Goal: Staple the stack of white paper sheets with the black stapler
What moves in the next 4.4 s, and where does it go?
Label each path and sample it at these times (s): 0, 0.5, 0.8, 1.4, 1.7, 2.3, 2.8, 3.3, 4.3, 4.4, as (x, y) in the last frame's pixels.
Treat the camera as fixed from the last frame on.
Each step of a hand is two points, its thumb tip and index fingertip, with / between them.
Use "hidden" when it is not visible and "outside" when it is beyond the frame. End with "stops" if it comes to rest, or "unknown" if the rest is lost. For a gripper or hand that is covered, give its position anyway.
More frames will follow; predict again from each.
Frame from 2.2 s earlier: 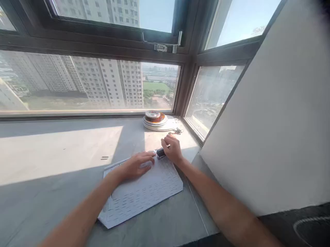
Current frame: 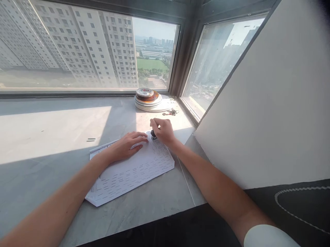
black stapler: (154, 133) (152, 135) (153, 136) (160, 133) (158, 133) (166, 115) (138, 140) (140, 140) (140, 128) (139, 126)
stack of white paper sheets: (131, 167) (130, 167) (129, 167) (130, 167) (131, 167) (132, 159) stops
left hand: (142, 145)/(150, 144) (141, 146)/(152, 145) (142, 146)/(151, 144) (142, 145)/(150, 142) (141, 146)/(149, 144) (141, 149)/(147, 141) (124, 123)/(133, 128) (110, 115)/(128, 121) (108, 115)/(123, 117) (111, 115)/(128, 118)
right hand: (151, 119)/(153, 130) (151, 123)/(151, 131) (153, 123)/(152, 131) (149, 131)/(149, 134) (155, 119)/(154, 128) (163, 116)/(166, 117) (136, 146)/(141, 141) (147, 125)/(150, 133) (144, 132)/(135, 126) (147, 130)/(133, 127)

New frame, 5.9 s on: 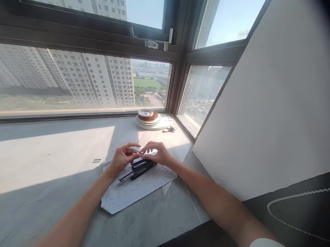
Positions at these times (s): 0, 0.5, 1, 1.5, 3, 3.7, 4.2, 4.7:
black stapler: (142, 168) (142, 168) (142, 168) (144, 167) (148, 156) stops
small strip of staples: (140, 153) (152, 141) (164, 141) (173, 141) stops
small strip of staples: (97, 161) (97, 161) (97, 161) (97, 161) (133, 153) (135, 156) hidden hidden
left hand: (141, 155)/(141, 147) (135, 146)/(136, 146) (121, 142)/(123, 145) (90, 167)/(92, 154) (133, 155)/(134, 153) (136, 158)/(135, 154) (137, 161)/(138, 156) (136, 161)/(137, 156)
right hand: (141, 159)/(141, 154) (153, 142)/(154, 142) (171, 137)/(171, 139) (149, 172)/(140, 162) (148, 160)/(147, 155) stops

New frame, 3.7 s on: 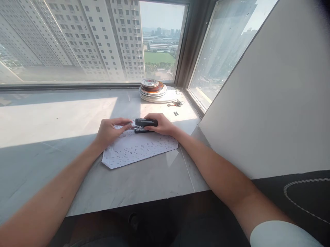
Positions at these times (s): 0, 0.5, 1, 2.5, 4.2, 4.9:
black stapler: (146, 126) (145, 125) (145, 126) (152, 123) (136, 142) (136, 142)
stack of white paper sheets: (138, 145) (138, 145) (138, 145) (138, 145) (163, 144) (60, 177)
left hand: (132, 126)/(132, 122) (134, 129)/(136, 125) (133, 129)/(134, 125) (131, 128)/(133, 123) (105, 119)/(109, 117) outside/(5, 155)
right hand: (145, 128)/(144, 124) (145, 128)/(145, 124) (145, 128)/(144, 124) (151, 125)/(149, 121) (171, 124)/(168, 118) (91, 135)/(91, 130)

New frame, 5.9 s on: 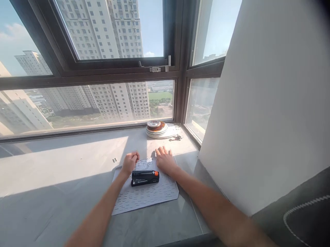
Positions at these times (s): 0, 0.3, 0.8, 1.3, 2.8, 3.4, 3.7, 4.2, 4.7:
black stapler: (145, 178) (145, 178) (146, 174) (148, 175) (150, 151) (147, 175) stops
small strip of staples: hidden hidden hidden hidden hidden (147, 154) (148, 159) (150, 157) (161, 153)
left hand: (137, 156)/(137, 159) (140, 158)/(140, 162) (141, 159)/(142, 162) (139, 159)/(141, 160) (143, 152)/(143, 151) (146, 156)/(146, 151) (149, 161)/(149, 156) (149, 160)/(149, 153) (119, 153)/(118, 152)
right hand: (157, 157)/(154, 150) (151, 156)/(149, 160) (148, 178)/(144, 173) (150, 158)/(153, 164) (156, 154)/(146, 152) (147, 179)/(144, 172) (149, 161)/(149, 155) (150, 158)/(150, 158) (179, 148)/(175, 148)

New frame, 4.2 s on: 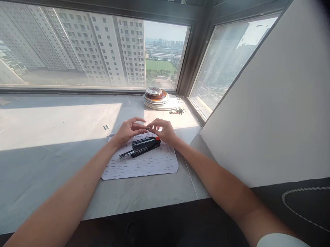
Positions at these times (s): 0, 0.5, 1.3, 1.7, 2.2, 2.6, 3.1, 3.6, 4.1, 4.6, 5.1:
black stapler: (145, 146) (145, 146) (142, 145) (153, 131) stops
small strip of staples: (146, 128) (160, 125) (179, 121) stops
small strip of staples: (106, 127) hidden hidden hidden (143, 128) (144, 131) (143, 128) (143, 124) hidden hidden hidden
left hand: (147, 131)/(146, 123) (110, 120)/(108, 119) (108, 113)/(110, 113) (127, 115)/(130, 115) (144, 130)/(145, 127) (145, 132)/(144, 131) (138, 121)/(141, 123) (144, 126)/(145, 125) (146, 132)/(145, 130) stops
right hand: (148, 129)/(147, 128) (179, 122)/(175, 122) (145, 152)/(138, 144) (155, 135)/(153, 129) stops

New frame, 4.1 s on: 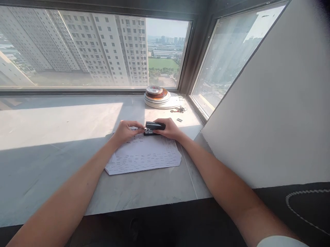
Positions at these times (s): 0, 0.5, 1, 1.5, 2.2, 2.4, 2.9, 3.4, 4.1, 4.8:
black stapler: (155, 128) (155, 128) (155, 128) (158, 126) (153, 135) (152, 133) (168, 117) (170, 120) (164, 126) (163, 127)
stack of white paper sheets: (143, 152) (143, 152) (143, 152) (143, 152) (143, 152) (143, 152) (141, 148) (134, 142) (133, 145) (133, 145)
left hand: (146, 131)/(145, 129) (146, 131)/(145, 129) (146, 131)/(146, 129) (144, 130)/(144, 129) (146, 137)/(147, 130) (146, 134)/(147, 129) (141, 128)/(141, 127) (128, 123)/(132, 124) (148, 138)/(155, 133) (147, 138)/(154, 136)
right hand: (154, 131)/(153, 126) (154, 131)/(153, 127) (154, 131)/(152, 126) (158, 129)/(156, 123) (153, 139)/(150, 131) (151, 137)/(149, 130) (165, 118)/(165, 112) (172, 123)/(167, 118) (155, 121)/(158, 127) (153, 124)/(157, 129)

